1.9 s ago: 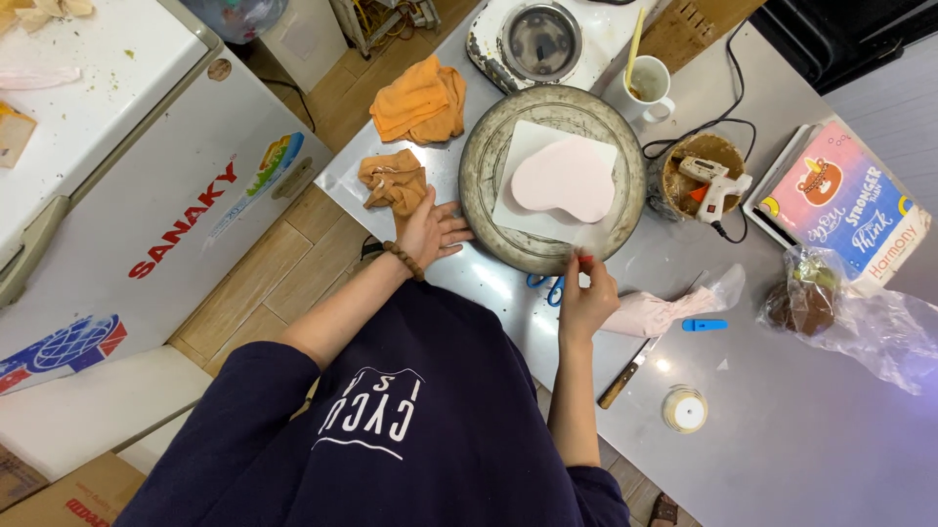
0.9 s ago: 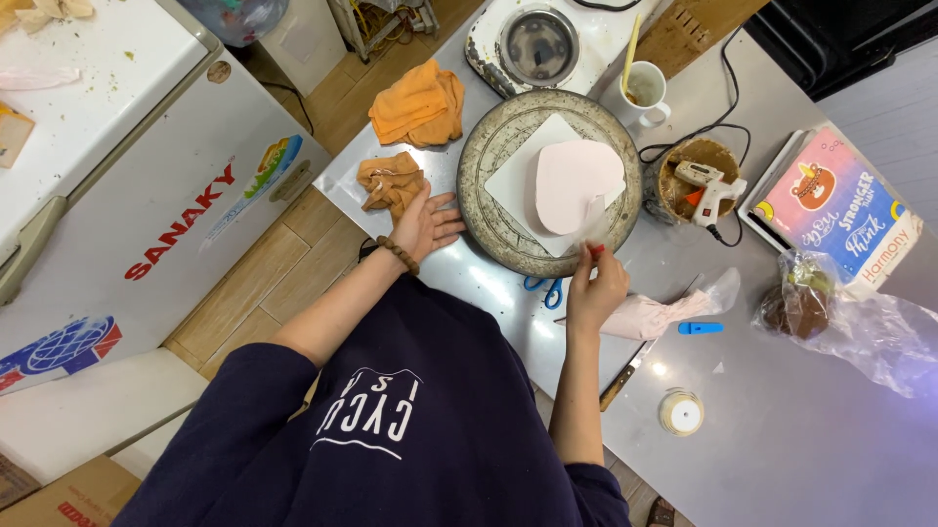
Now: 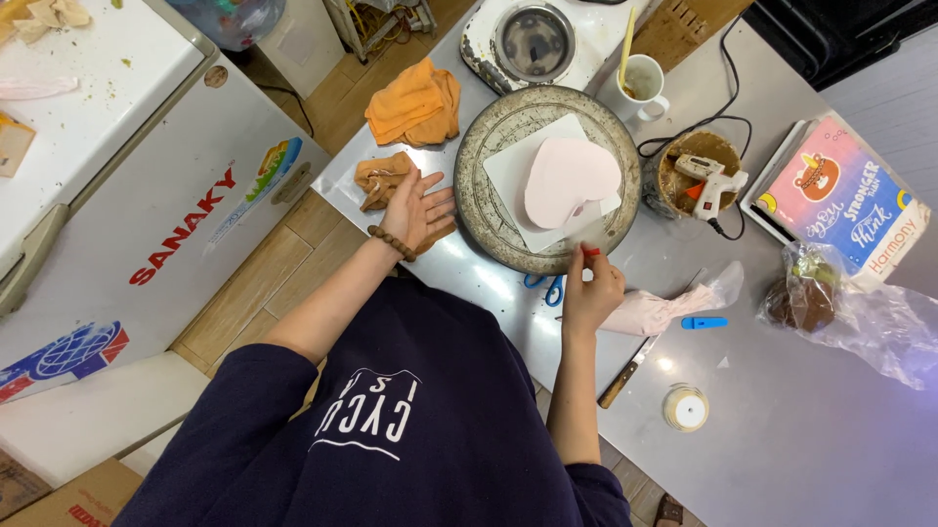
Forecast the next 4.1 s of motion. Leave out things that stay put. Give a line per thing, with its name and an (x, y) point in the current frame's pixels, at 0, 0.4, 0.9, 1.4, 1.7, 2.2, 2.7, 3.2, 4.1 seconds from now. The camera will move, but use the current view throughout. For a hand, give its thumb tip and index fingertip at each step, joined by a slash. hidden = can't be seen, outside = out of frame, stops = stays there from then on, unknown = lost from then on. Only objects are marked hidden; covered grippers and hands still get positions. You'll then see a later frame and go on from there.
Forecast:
clear plastic scraper with red grip: (588, 233) (582, 233) (568, 247) (598, 245) (580, 227) (577, 217) (603, 236) (630, 228) (614, 219)
left hand: (410, 166)/(441, 176) (409, 169)/(437, 171) (416, 187)/(439, 188) (409, 174)/(428, 169) (421, 178)/(440, 176) (419, 181)/(443, 180) (415, 177)/(440, 177) (421, 181)/(442, 181) (426, 160)/(459, 171)
right hand: (578, 250)/(584, 247) (575, 252)/(581, 248) (560, 266)/(563, 264) (600, 258)/(604, 258) (577, 239)/(584, 239) (572, 228)/(579, 229) (597, 250)/(603, 253) (624, 242)/(629, 239) (611, 236)/(613, 230)

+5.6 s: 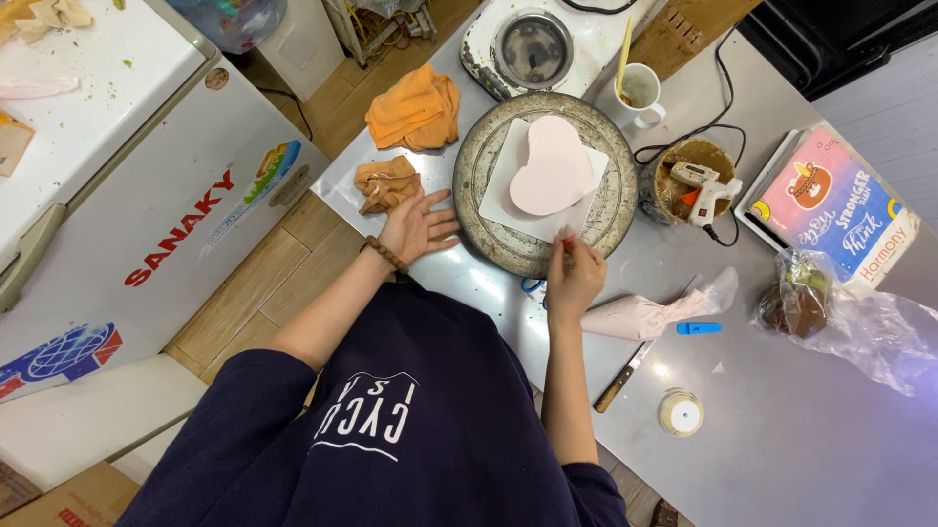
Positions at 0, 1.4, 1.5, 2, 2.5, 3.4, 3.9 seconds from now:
round metal cake turntable: (545, 184) (542, 182) (542, 183) (545, 184) (544, 191) (532, 200) (516, 208)
pink heart-shaped cake on white board: (551, 171) (560, 184) (562, 185) (566, 183) (565, 175) (551, 182) (539, 192)
clear plastic scraper with red grip: (569, 228) (567, 233) (568, 231) (580, 251) (612, 280) (609, 277) (539, 285)
left hand: (420, 188)/(450, 192) (425, 208)/(449, 207) (422, 205)/(445, 205) (438, 204)/(462, 204) (475, 235)/(498, 253) (446, 229)/(455, 224) (415, 254)/(397, 254)
right hand: (558, 241)/(564, 238) (553, 251)/(561, 246) (554, 251)/(558, 250) (572, 269)/(575, 263) (612, 293)/(616, 284) (604, 288)/(608, 285) (548, 294)/(582, 258)

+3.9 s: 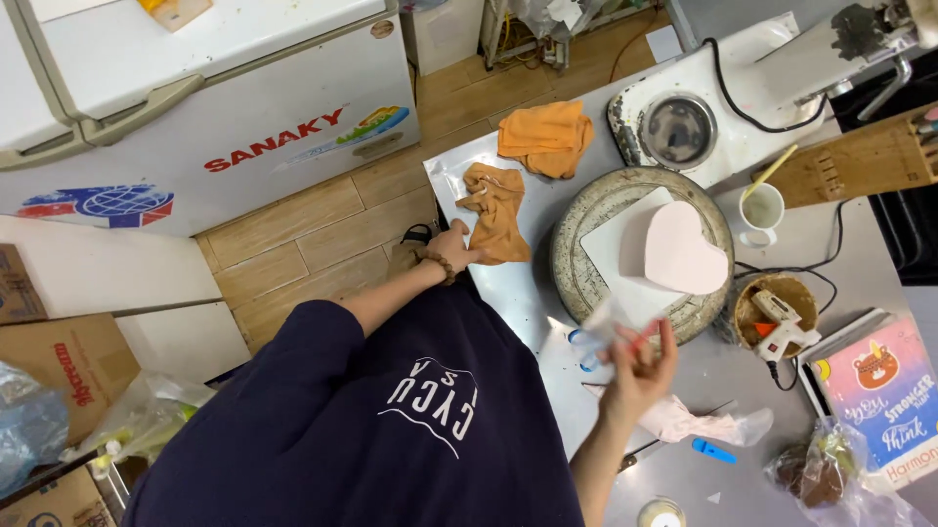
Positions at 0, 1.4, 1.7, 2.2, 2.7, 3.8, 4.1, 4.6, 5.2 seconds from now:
round metal cake turntable: (642, 256) (642, 256) (642, 249) (626, 263) stops
pink heart-shaped cake on white board: (674, 252) (674, 252) (672, 243) (649, 255) (638, 259) (637, 257) (635, 268) stops
clear plastic scraper with red grip: (613, 331) (554, 317) (671, 335) (700, 355) (661, 284) (780, 294) (680, 293) (618, 259) (672, 290)
left hand: (488, 252)/(468, 245) (501, 241)/(525, 219) (568, 244)/(558, 225) (533, 313)/(532, 315) (532, 241)/(529, 234) (532, 263)/(528, 262) (534, 267)/(530, 270) (529, 263)/(531, 272) (530, 280)/(531, 286)
right hand: (619, 343)/(665, 323) (570, 316)/(568, 309) (674, 354)/(670, 342) (708, 368)/(713, 351) (675, 278)/(680, 274) (798, 297)/(803, 312) (733, 297)/(707, 296) (620, 263)/(653, 237) (687, 300)/(733, 283)

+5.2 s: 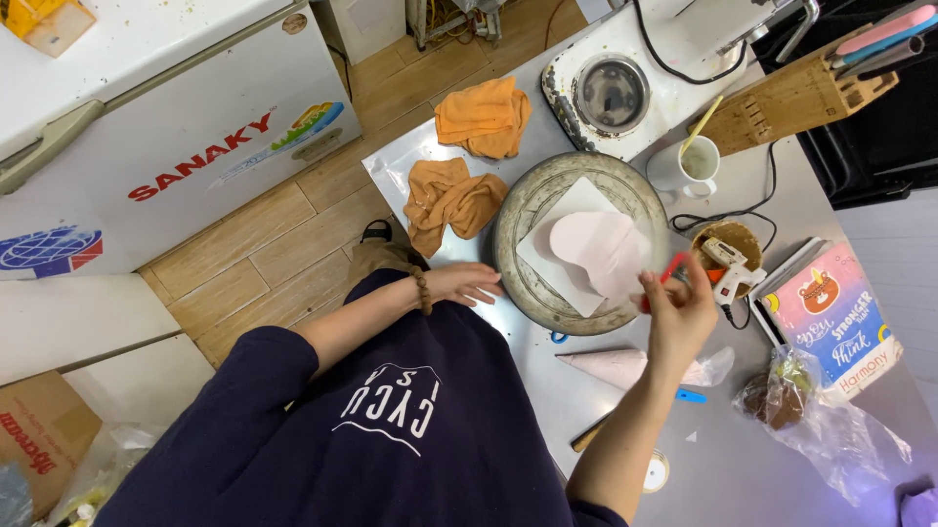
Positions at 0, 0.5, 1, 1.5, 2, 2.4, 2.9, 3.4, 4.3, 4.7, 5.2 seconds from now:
round metal cake turntable: (582, 244) (585, 245) (582, 242) (581, 244) (584, 248) (597, 246) (617, 245) stops
pink heart-shaped cake on white board: (594, 249) (598, 249) (601, 251) (602, 255) (610, 252) (626, 241) (648, 236) stops
clear plastic scraper with red grip: (633, 268) (592, 255) (639, 272) (620, 258) (691, 311) (670, 318) (584, 263) (520, 245) (568, 346) (610, 302) (756, 334)
brownish-orange cloth: (453, 202) (453, 202) (453, 202) (453, 202) (453, 202) (453, 202) (453, 202) (500, 209) (535, 318) (547, 286) (514, 230)
left hand: (496, 273)/(498, 277) (496, 249)/(485, 225) (493, 261)/(488, 240) (491, 258)/(488, 244) (503, 291)/(497, 284) (534, 272)/(502, 235) (443, 148)/(429, 141) (504, 216)/(491, 211) (547, 329)/(498, 320) (564, 298)/(503, 285) (539, 197)/(515, 180)
right hand: (648, 276)/(690, 253) (603, 247)/(618, 242) (661, 269)/(677, 268) (635, 254)/(651, 248) (706, 318)/(726, 315) (690, 319)/(710, 315) (606, 272)/(627, 250) (529, 226)/(538, 228) (567, 351)/(589, 346) (625, 315)/(643, 304) (845, 387)/(815, 366)

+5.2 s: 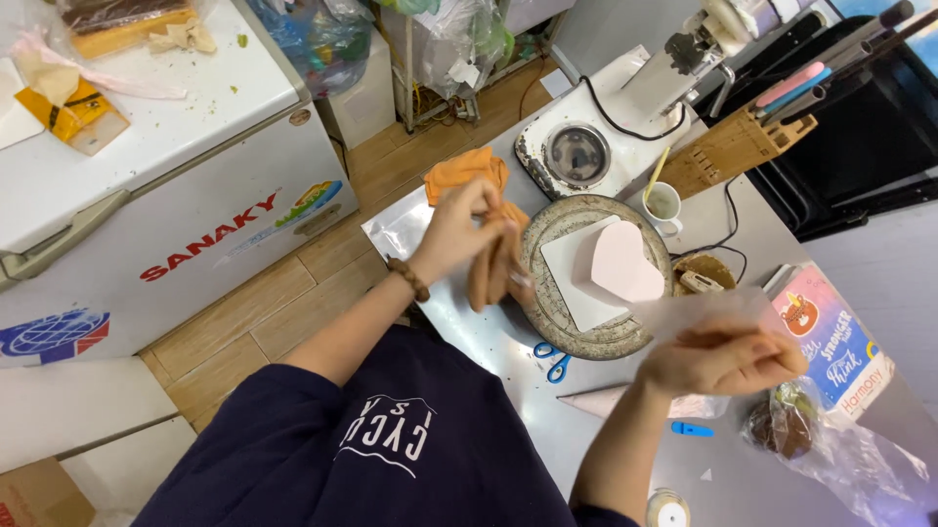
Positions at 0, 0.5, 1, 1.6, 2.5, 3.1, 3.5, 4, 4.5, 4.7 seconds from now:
round metal cake turntable: (594, 277) (587, 271) (571, 293) (571, 290) (571, 293) (568, 288) (569, 290) (566, 286) stops
pink heart-shaped cake on white board: (619, 265) (612, 261) (589, 279) (590, 280) (588, 283) (582, 278) (585, 280) (578, 273) stops
clear plastic scraper with red grip: (703, 318) (703, 338) (605, 299) (603, 290) (605, 283) (590, 280) (645, 302) (572, 281) (607, 290) (598, 279)
brownish-orange cloth: (498, 259) (456, 233) stops
left hand: (515, 224)/(495, 212) (525, 278)/(521, 265) (504, 303)/(504, 291) (503, 303)/(504, 297) (496, 296)/(494, 284) (494, 299)/(493, 287) (495, 309)/(488, 307) (496, 306)/(496, 305) (495, 297)/(492, 297) (494, 320)/(489, 325)
right hand: (777, 349)/(755, 339) (702, 352)/(745, 342) (613, 299)/(623, 280) (614, 288)/(627, 274) (619, 288)/(640, 258) (599, 280)/(615, 260) (650, 304)/(671, 289) (582, 275)/(593, 260) (620, 291)/(636, 277) (608, 273)/(623, 260)

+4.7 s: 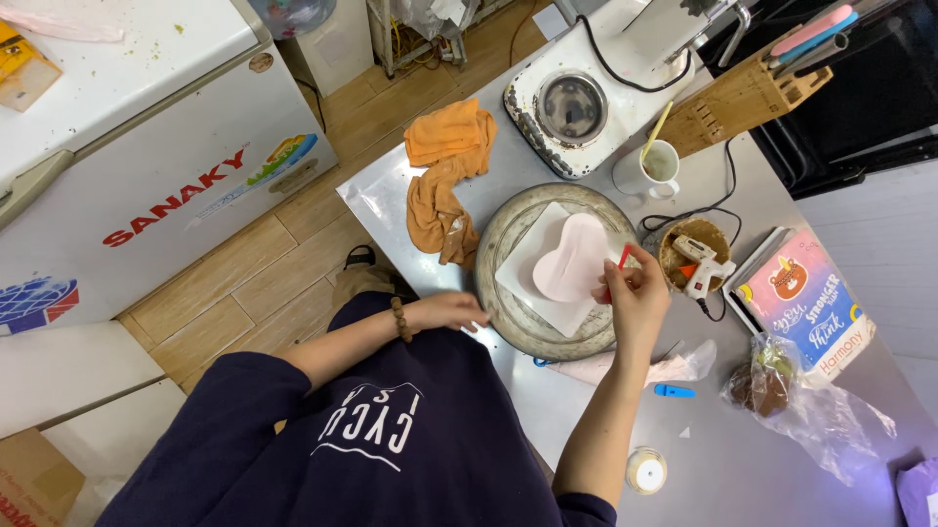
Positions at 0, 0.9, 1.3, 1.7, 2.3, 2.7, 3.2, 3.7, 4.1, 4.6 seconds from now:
round metal cake turntable: (561, 271) (558, 269) (560, 268) (568, 268) (564, 269) (564, 270) (585, 266) stops
pink heart-shaped cake on white board: (570, 262) (570, 268) (572, 259) (592, 261) (591, 261) (589, 261) (617, 257) (611, 253) stops
clear plastic scraper with red grip: (596, 269) (612, 293) (682, 326) (651, 314) (633, 299) (765, 376) (678, 367) (655, 349) (644, 336) (644, 341)
left hand: (485, 310)/(480, 311) (476, 281)/(474, 262) (447, 197)/(455, 197) (484, 252)/(495, 253) (470, 240)/(485, 252) (501, 299)/(506, 316) (519, 301)/(495, 320) (527, 253)/(530, 242) (517, 248)/(524, 249) (535, 260)/(543, 252)
right hand: (608, 264)/(624, 248) (627, 291)/(644, 275) (702, 332)/(723, 320) (672, 317)/(682, 308) (654, 299)/(664, 289) (756, 388)/(790, 392) (718, 386)/(689, 384) (681, 349)/(649, 351) (671, 340)/(642, 342) (667, 343)/(637, 346)

